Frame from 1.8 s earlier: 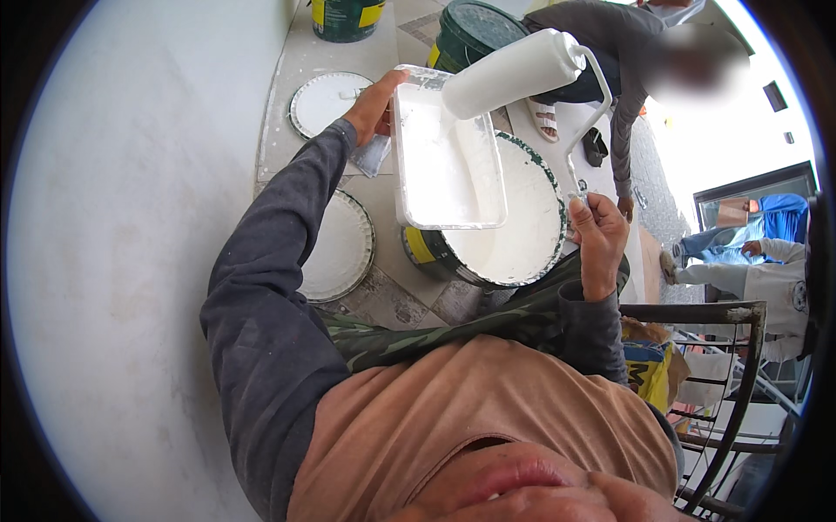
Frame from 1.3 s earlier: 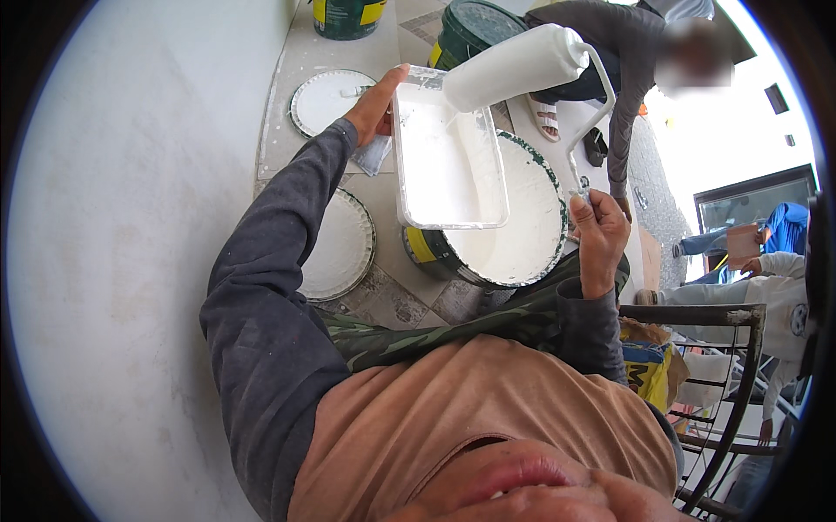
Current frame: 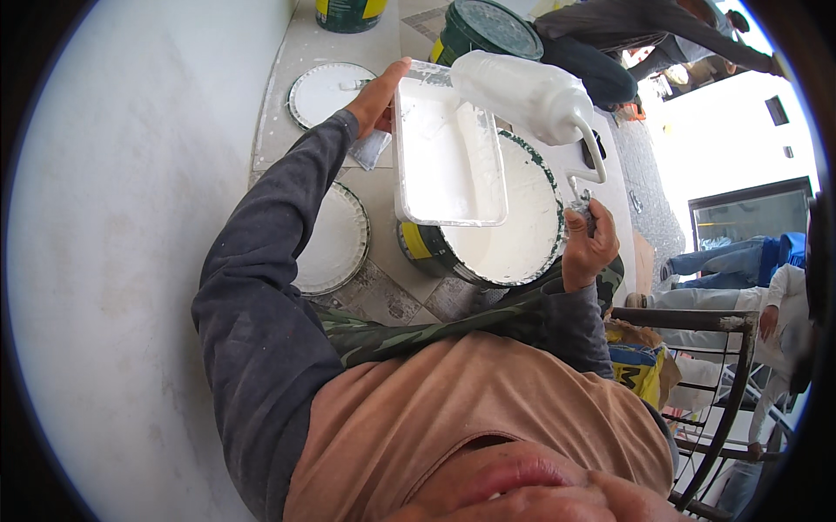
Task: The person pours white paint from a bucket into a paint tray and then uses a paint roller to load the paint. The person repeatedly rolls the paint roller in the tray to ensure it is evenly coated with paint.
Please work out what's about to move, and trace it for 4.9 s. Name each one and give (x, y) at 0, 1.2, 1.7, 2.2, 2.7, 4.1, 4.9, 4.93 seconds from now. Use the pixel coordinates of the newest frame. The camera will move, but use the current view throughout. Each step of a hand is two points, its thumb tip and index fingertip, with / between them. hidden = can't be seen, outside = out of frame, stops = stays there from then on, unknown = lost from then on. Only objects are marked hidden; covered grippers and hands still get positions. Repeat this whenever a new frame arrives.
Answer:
white paint roller: (526, 97) (524, 83) (533, 82) (555, 139) hidden (596, 156) (521, 109) (524, 109)
right hand: (567, 209)/(585, 202) (574, 208)/(579, 204) (587, 209)/(583, 207) (632, 225)/(634, 232) (496, 209)/(499, 208) (679, 230)/(677, 252) (582, 229)/(596, 227) (583, 228)/(596, 228)

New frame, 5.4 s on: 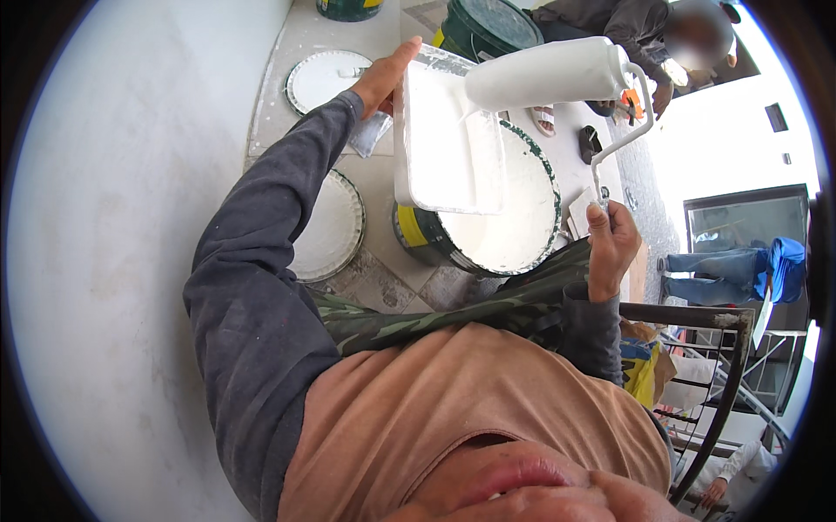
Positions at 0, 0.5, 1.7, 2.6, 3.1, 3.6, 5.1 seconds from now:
white paint roller: (549, 74) (533, 47) (541, 65) (528, 51) (512, 49) (532, 48) (589, 103)
left hand: (417, 40)/(416, 71) (407, 49)/(416, 72) (408, 52)/(416, 77) (394, 53)/(414, 72) stops
right hand: (592, 205)/(594, 208) (579, 176)/(586, 179) (582, 189)/(600, 187) (580, 181)/(599, 177) (580, 174)/(602, 171) (587, 179)/(607, 175) (646, 219)/(656, 214)

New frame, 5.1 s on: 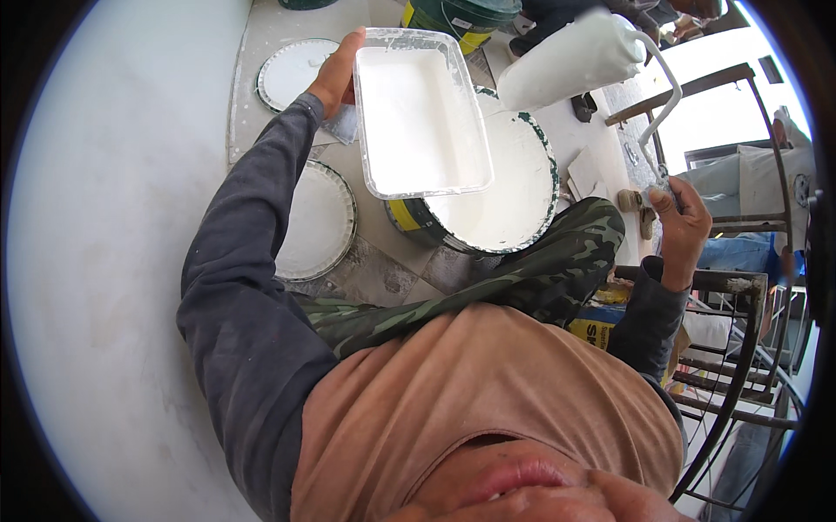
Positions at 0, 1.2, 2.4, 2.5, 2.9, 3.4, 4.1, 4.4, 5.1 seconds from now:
white paint roller: (575, 61) hidden (479, 57) (467, 63) (478, 55) (508, 38) (502, 40) (500, 38) (508, 43)
left hand: (361, 33)/(375, 49) (361, 27)/(377, 46) (361, 23)/(383, 52) (362, 23)/(385, 52) (369, 24)/(389, 51) (370, 24)/(388, 54) (368, 24)/(388, 55) (368, 25)/(387, 57) (381, 26)/(386, 51)
right hand: (649, 183)/(660, 177) (473, 175)/(491, 172) (580, 170)/(583, 175) (567, 174)/(574, 174) (567, 174)/(577, 168) (584, 167)/(590, 164) (585, 167)/(592, 164) (584, 167)/(594, 162) (583, 174)/(592, 168)

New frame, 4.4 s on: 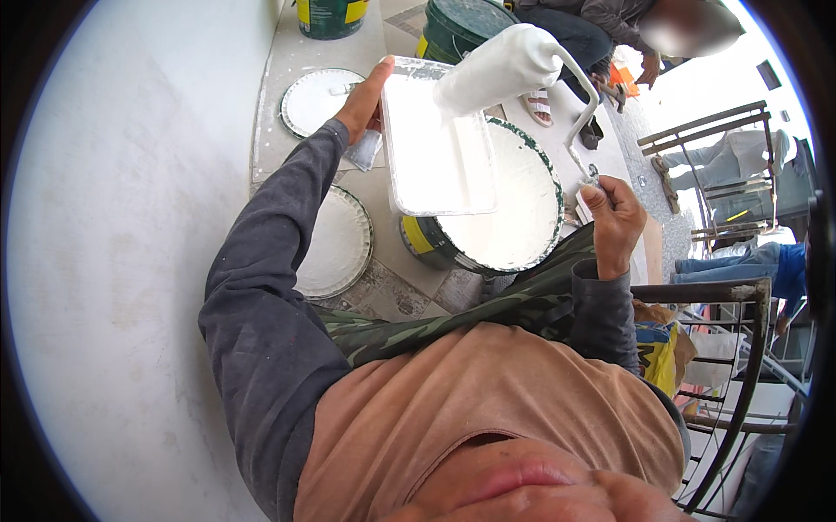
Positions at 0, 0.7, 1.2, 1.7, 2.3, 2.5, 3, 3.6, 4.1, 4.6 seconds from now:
white paint roller: (504, 69) (512, 74) (515, 54) (527, 47) (519, 58) (519, 67) (526, 67) (504, 176) (520, 187) (537, 199)
right hand: (583, 186)/(594, 182) (584, 193)/(592, 188) (590, 186)/(601, 178) (598, 181)/(612, 174) (599, 187)/(615, 179) (603, 189)/(620, 181) (608, 193)/(623, 185) (546, 184)/(560, 179) (480, 206)/(494, 210) (551, 203)/(568, 214)

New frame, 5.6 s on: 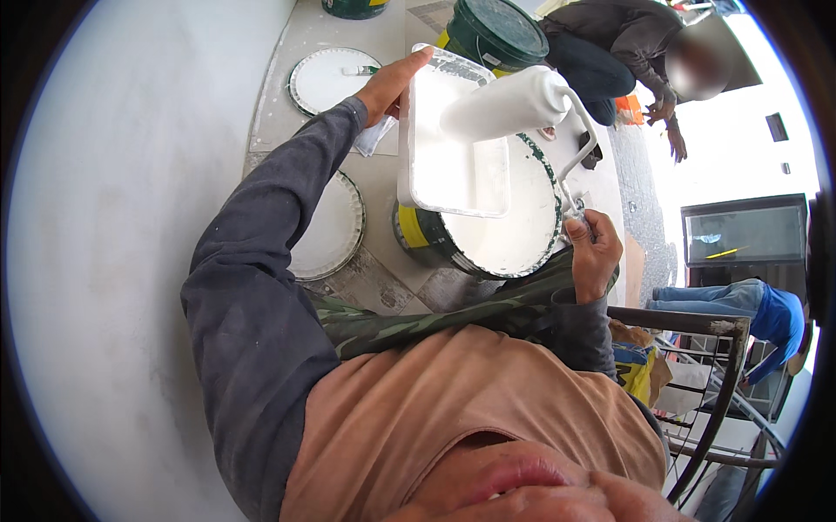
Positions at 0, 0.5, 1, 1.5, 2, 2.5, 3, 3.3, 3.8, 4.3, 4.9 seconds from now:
white paint roller: (511, 104) (541, 97) (582, 88) (567, 97) (583, 98) (582, 97) (528, 83) (517, 90) (547, 86) (528, 165) hidden
right hand: (570, 218)/(581, 215) (584, 217)/(594, 211) (603, 213)/(604, 209) (582, 217)/(588, 213) (592, 217)/(597, 213) (595, 217)/(604, 211) (588, 202)/(596, 195) (589, 201)/(596, 195) (616, 201)/(619, 198) (565, 195)/(580, 200) (479, 202)/(489, 209)

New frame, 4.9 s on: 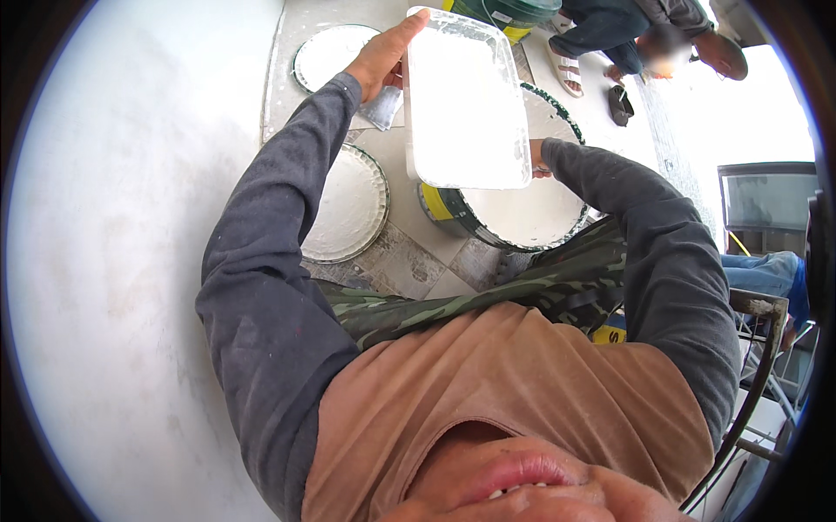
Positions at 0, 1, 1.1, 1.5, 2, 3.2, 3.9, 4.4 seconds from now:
white paint roller: hidden (576, 42) (563, 41) (551, 37) (567, 21) (568, 24) (565, 34) (559, 39)
left hand: (425, 21)/(418, 36) (418, 16)/(422, 37) stops
right hand: (506, 168)/(517, 174) (679, 178)/(668, 181) (664, 177)/(656, 178) (645, 172)/(645, 165) (660, 165)/(664, 158) (660, 177)/(673, 166) (657, 181)/(672, 169) (654, 183)/(669, 171)

